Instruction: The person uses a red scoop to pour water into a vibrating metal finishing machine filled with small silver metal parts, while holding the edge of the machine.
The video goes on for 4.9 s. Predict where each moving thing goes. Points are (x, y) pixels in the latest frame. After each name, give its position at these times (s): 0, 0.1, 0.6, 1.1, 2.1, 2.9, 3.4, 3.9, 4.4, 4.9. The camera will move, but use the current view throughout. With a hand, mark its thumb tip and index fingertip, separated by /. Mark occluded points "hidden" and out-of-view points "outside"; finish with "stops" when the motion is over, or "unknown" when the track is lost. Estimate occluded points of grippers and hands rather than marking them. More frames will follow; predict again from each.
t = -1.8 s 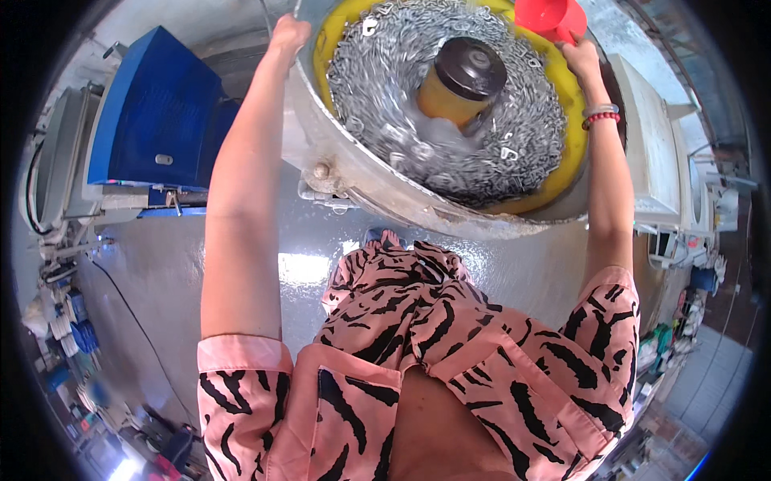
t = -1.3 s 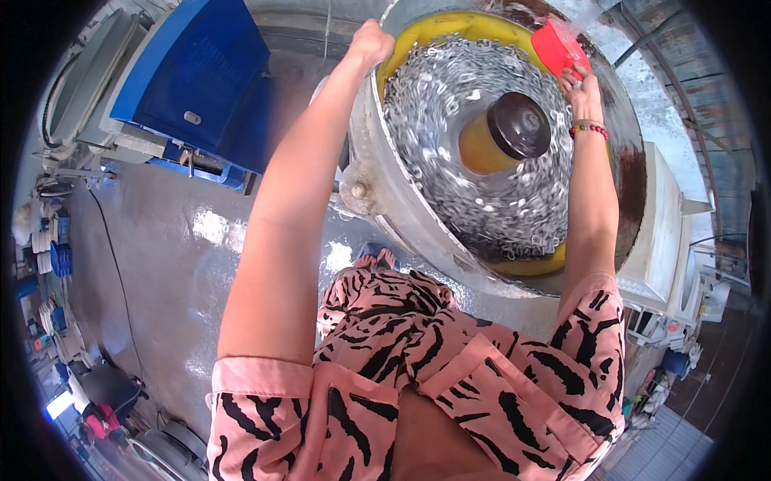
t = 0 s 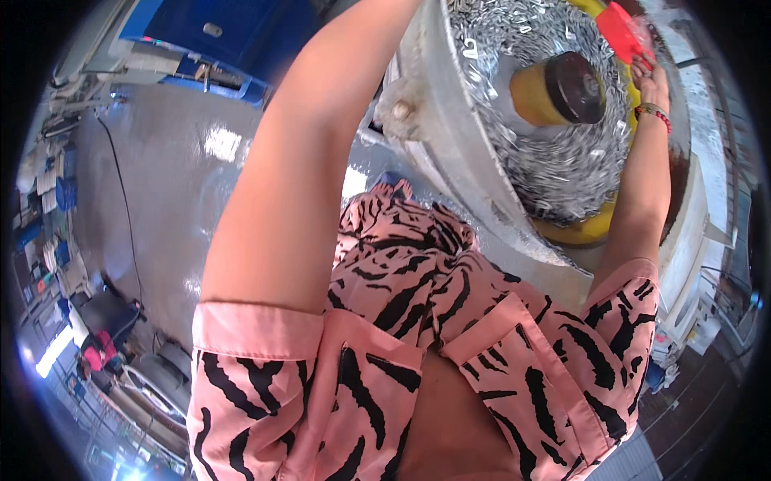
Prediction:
red plastic scoop: (623, 32) (629, 33) (649, 66) (646, 72) (669, 74) (676, 98) (631, 34) (676, 69) (662, 50) (633, 32)
right hand: (644, 56)/(642, 56) (646, 56)/(644, 56) (663, 90)/(659, 85) (663, 115)/(671, 97) (685, 88)/(679, 85) (678, 133)/(684, 118) (647, 55)/(645, 57) (681, 95)/(678, 91) (670, 80)/(673, 74) (652, 52)/(650, 56)

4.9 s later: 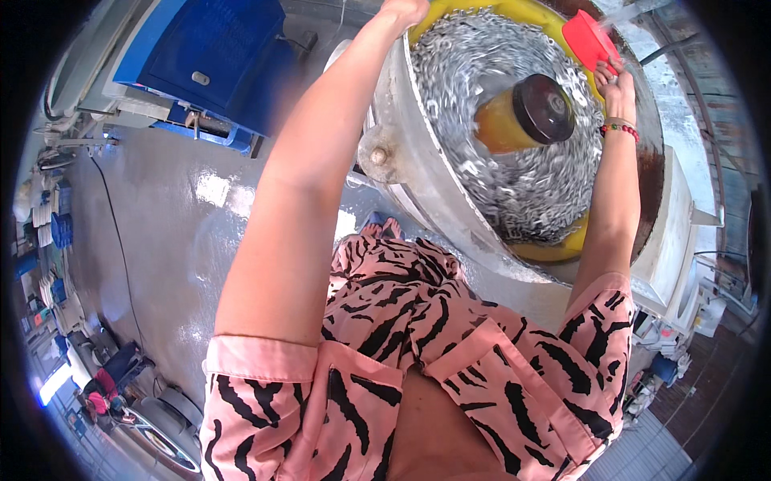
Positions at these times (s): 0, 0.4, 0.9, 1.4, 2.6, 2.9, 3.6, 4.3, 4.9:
red plastic scoop: (589, 41) (602, 47) (614, 48) (592, 49) (648, 102) (608, 42) (624, 44) (614, 46) (617, 45)
left hand: outside outside outside (403, 6)/outside outside (414, 4)/outside outside outside outside
right hand: (610, 55)/(608, 60) (619, 74)/(615, 71) (615, 72)/(616, 57) (612, 51)/(608, 48) (650, 130)/(655, 114) (626, 58)/(626, 64) (645, 73)/(636, 65) (627, 64)/(629, 60) (638, 59)/(633, 63)

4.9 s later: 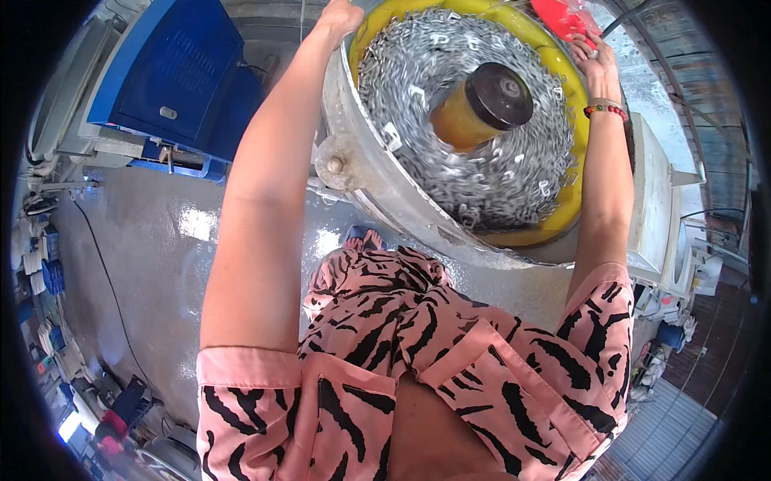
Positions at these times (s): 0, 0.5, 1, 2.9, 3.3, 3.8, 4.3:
red plastic scoop: (563, 17) (559, 34) (547, 18) (555, 18) (584, 49) (609, 78) (588, 151)
left hand: (355, 6)/(355, 4) (353, 8)/(354, 10) (349, 16)/(346, 8) (344, 9)/(345, 3) (343, 11)/(344, 3) (346, 13)/(346, 6) outside/(298, 5)
right hand: (586, 27)/(582, 32) (580, 62)/(580, 43) (566, 27)/(565, 31) (585, 32)/(581, 32) (605, 74)/(601, 72) (636, 137)/(640, 109) (570, 211)/(585, 201)

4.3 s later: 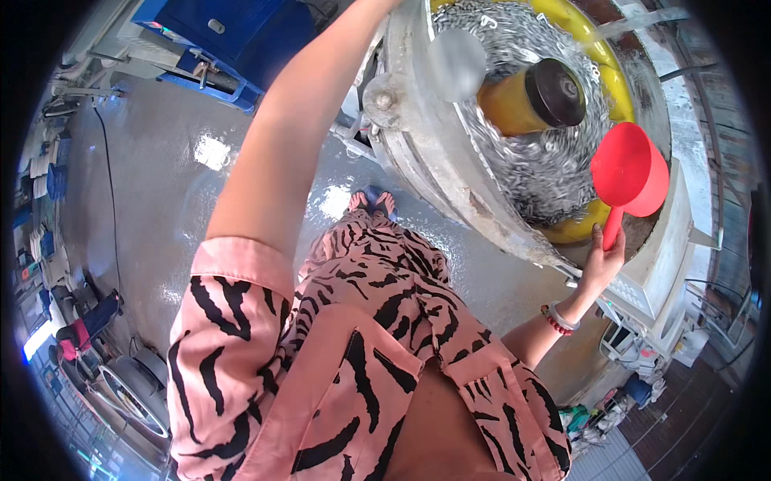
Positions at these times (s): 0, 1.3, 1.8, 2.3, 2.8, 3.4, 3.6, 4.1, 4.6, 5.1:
red plastic scoop: (629, 172) (648, 202) (663, 226) (655, 214) (659, 216) (661, 204) (661, 187) (682, 220) (679, 264) (679, 251)
left hand: outside (379, 152)/(383, 147) (369, 146)/(366, 145) (354, 143)/(351, 141) (343, 174)/(343, 168) (316, 171)/(318, 166) (307, 92)/(307, 89) outside (419, 1)/outside outside
right hand: (597, 222)/(613, 218) (601, 234)/(626, 238) (610, 263)/(631, 271) (598, 242)/(613, 246) (596, 238)/(610, 246) (600, 223)/(611, 228) (609, 226)/(616, 225) (638, 230)/(643, 233) (642, 251)/(641, 253) (640, 242)/(641, 246)

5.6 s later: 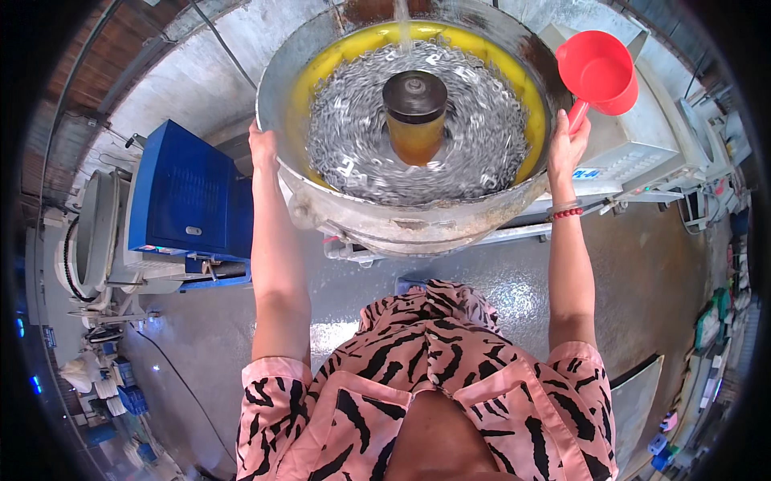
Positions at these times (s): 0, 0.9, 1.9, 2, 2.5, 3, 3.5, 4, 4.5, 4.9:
red plastic scoop: (596, 75) (592, 77) (576, 64) (581, 67) (580, 68) (578, 67) (575, 66) stops

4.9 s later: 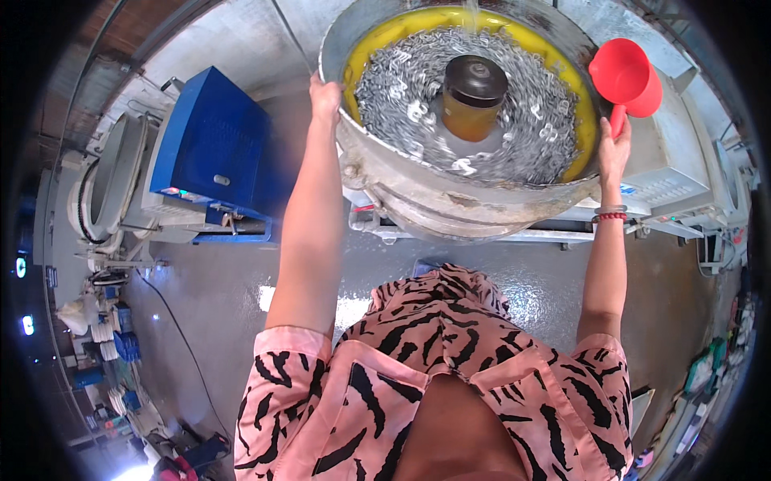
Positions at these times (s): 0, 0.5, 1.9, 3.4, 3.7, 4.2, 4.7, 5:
left hand: (342, 86)/(326, 70) (337, 87)/(320, 73) (330, 77)/(306, 65) unknown

